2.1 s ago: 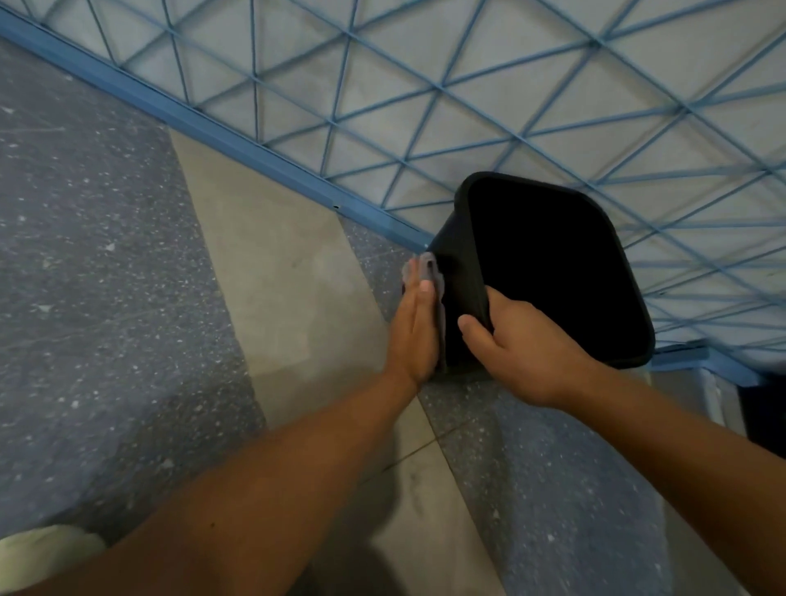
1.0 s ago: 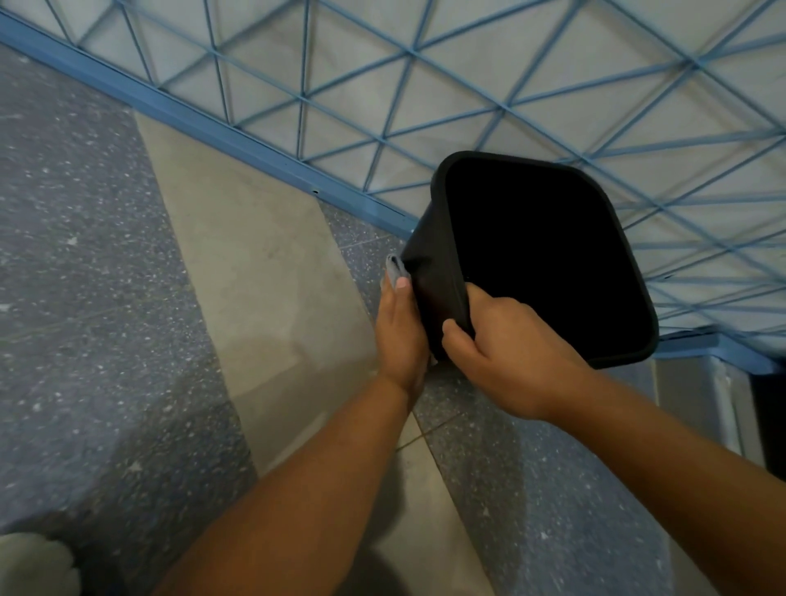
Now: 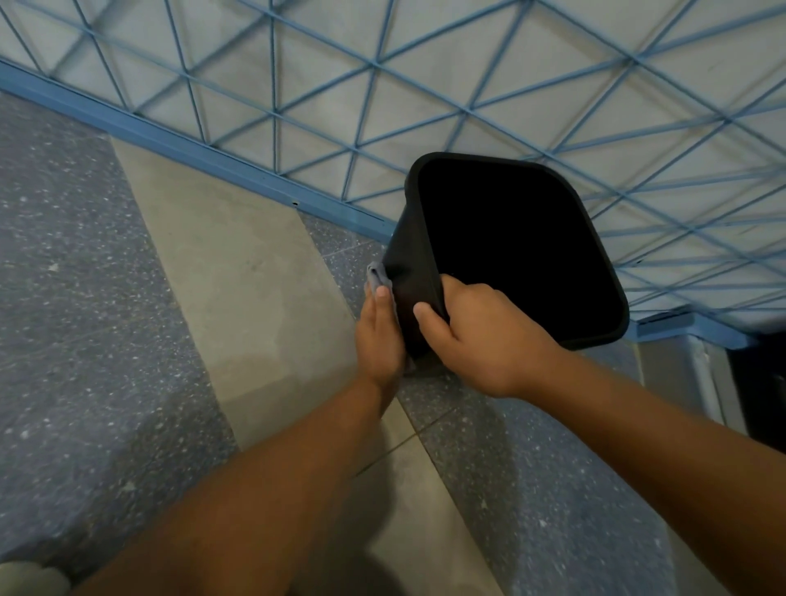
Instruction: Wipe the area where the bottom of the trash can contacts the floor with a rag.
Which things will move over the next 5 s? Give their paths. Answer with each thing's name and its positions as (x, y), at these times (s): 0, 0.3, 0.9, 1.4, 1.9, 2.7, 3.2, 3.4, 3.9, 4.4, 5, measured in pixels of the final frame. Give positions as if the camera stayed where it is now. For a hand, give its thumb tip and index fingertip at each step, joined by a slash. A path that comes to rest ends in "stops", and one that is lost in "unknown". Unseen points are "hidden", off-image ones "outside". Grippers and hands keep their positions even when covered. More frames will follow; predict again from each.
gray rag: (382, 283) (386, 272) (387, 293) (380, 274) (386, 280) (378, 273) (387, 291) (379, 263) (378, 280) (382, 259) (380, 252)
left hand: (386, 289)/(396, 285) (391, 280)/(404, 274) (389, 288)/(397, 288) (385, 279)/(404, 282) (392, 285)/(403, 284) (381, 281)/(400, 290) (387, 295)/(401, 296) (382, 273)/(389, 276) (383, 294)/(401, 299) (387, 270)/(398, 277) (379, 264)/(394, 273)

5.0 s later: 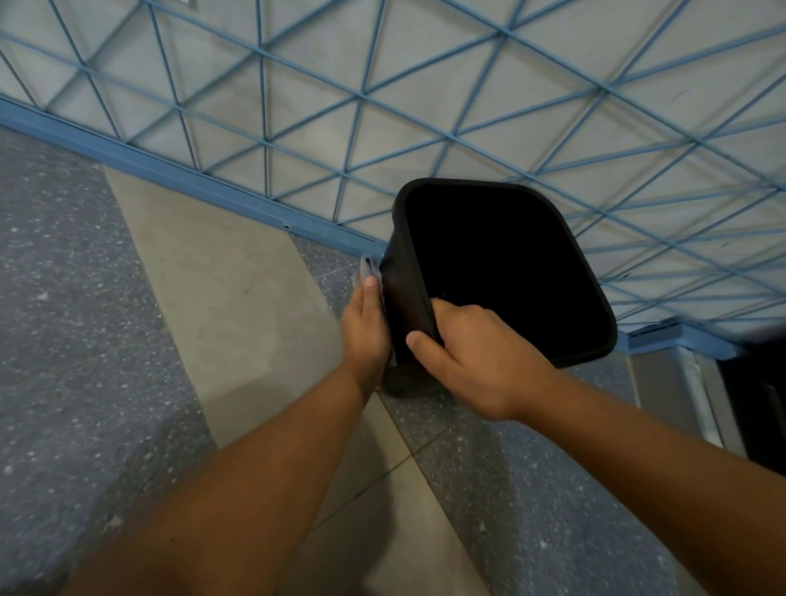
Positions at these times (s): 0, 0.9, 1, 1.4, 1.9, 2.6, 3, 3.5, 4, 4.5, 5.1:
black trash can: (494, 280) (493, 280) (493, 279) (493, 279) (494, 279) (498, 283) (507, 289) (496, 286) (509, 285) stops
gray rag: (371, 273) (368, 293) (371, 289) (372, 287) (378, 291) (391, 376) (332, 363) (342, 357) (405, 333) stops
left hand: (370, 285)/(385, 293) (370, 305)/(388, 312) (375, 302)/(388, 304) (376, 298)/(387, 300) (386, 310)/(404, 309) (378, 352)/(400, 372) (305, 334)/(323, 331) (320, 319)/(340, 321) (380, 296)/(389, 286) (383, 297)/(397, 294) (385, 297)/(402, 298)
right hand: (403, 328)/(416, 335) (404, 329)/(422, 338) (403, 327)/(419, 336) (405, 328)/(419, 338) (404, 329)/(421, 338) (414, 319)/(436, 336) (419, 280)/(436, 309) (400, 238)/(410, 268) (410, 288)/(424, 331) (411, 290)/(431, 331) (413, 291)/(433, 331)

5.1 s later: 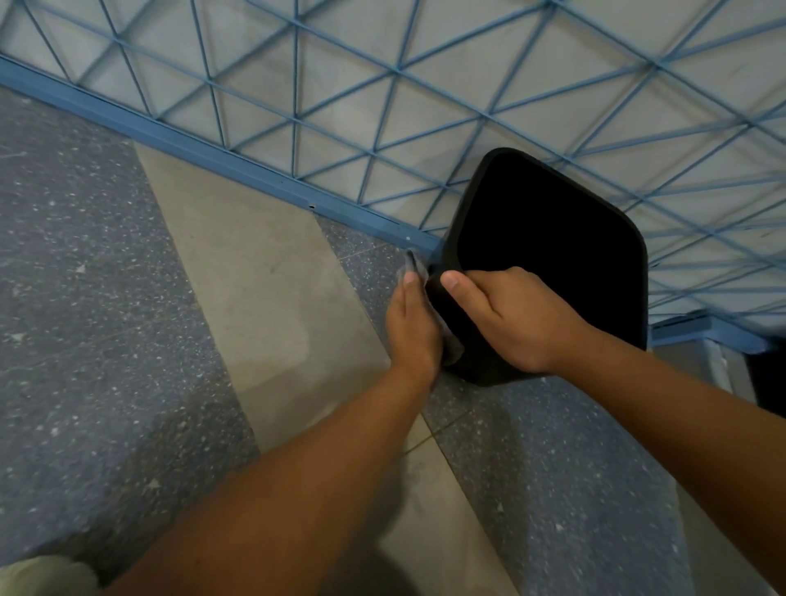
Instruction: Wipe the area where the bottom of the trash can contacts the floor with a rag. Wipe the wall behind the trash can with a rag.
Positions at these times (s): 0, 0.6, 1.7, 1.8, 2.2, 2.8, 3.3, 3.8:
gray rag: (436, 313) (429, 319) (399, 328) (390, 315) (383, 274) (336, 155) (276, 266) (292, 259)
left hand: (412, 279)/(428, 280) (407, 281)/(427, 286) (401, 285)/(413, 309) (392, 277)/(401, 294) (401, 253)/(411, 236) (344, 108)/(373, 59) (270, 235)/(264, 226) (280, 230)/(267, 218)
right hand: (449, 272)/(464, 313) (448, 275)/(470, 316) (452, 276)/(469, 315) (453, 276)/(476, 317) (460, 261)/(465, 230) (359, 122)/(373, 95) (312, 231)/(318, 236) (326, 233)/(331, 231)

